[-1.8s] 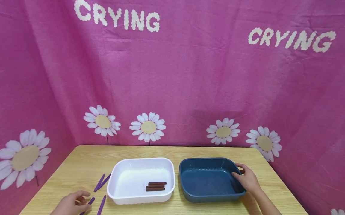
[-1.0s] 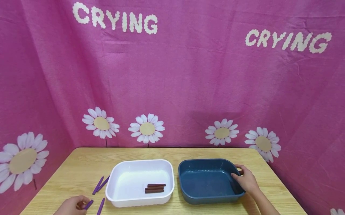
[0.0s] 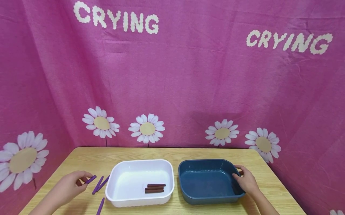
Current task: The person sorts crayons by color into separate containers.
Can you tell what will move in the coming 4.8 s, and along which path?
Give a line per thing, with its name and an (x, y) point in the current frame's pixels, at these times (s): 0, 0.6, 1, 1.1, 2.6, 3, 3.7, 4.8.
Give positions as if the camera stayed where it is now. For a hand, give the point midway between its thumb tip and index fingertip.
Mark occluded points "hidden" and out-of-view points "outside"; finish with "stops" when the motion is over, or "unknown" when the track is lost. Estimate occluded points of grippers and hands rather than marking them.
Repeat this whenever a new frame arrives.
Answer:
purple crayon: (89, 180) (114, 171) (129, 167) (134, 164) (182, 161) (189, 164) (198, 173) (203, 182)
left hand: (97, 178) (121, 169) (134, 165) (139, 163) (184, 160) (191, 162) (199, 172) (204, 177)

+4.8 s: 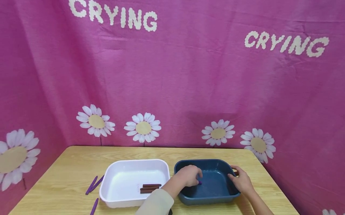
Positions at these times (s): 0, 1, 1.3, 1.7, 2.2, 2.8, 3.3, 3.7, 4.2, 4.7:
purple crayon: (94, 207) (94, 207) (94, 207) (94, 207) (94, 207) (94, 207) (94, 207) (92, 205) (81, 190) (97, 176)
left hand: (200, 177) (167, 163) (145, 164) (118, 170) (100, 183) (105, 201) (103, 201) (100, 200) (89, 187) (105, 174)

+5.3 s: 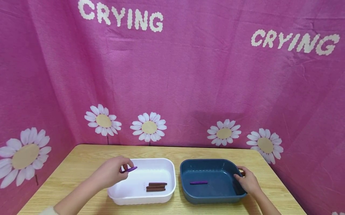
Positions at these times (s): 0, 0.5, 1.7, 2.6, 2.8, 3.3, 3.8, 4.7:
purple crayon: (129, 170) (152, 173) (201, 182) (205, 188) (205, 190) (201, 191) stops
left hand: (135, 169) (156, 171) (201, 181) (206, 186) (205, 187) (205, 183) (193, 178) (136, 168)

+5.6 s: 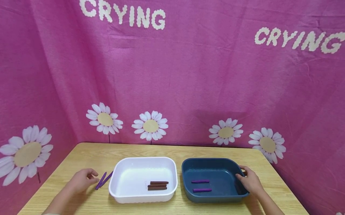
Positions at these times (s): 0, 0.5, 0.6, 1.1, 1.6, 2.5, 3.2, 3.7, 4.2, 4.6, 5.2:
purple crayon: (101, 180) (102, 180) (102, 179) (101, 180) (97, 171) (130, 161) (163, 164) (183, 168) (198, 170) (201, 171) (201, 176)
left hand: (104, 174) (108, 174) (108, 175) (106, 177) (102, 169) (133, 161) (164, 162) (183, 166) (196, 168) (200, 169) (200, 174)

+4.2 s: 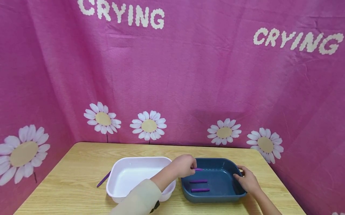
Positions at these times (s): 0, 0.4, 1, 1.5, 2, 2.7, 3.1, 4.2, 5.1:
purple crayon: (196, 170) (199, 171) (200, 176) (201, 178) (196, 177) stops
left hand: (195, 168) (199, 169) (198, 174) (199, 174) (199, 166) (163, 154) (141, 153) (111, 168) (111, 173)

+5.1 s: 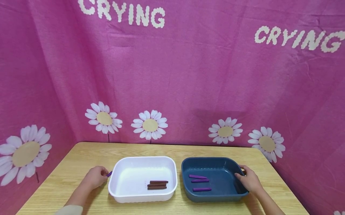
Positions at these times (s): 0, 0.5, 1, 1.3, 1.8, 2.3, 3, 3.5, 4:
purple crayon: (108, 175) (104, 166) (118, 156) (130, 154) (156, 153) (179, 159) (206, 174) (209, 181) (206, 186)
left hand: (112, 173) (110, 164) (123, 156) (135, 154) (159, 153) (181, 158) (207, 173) (209, 179) (205, 181)

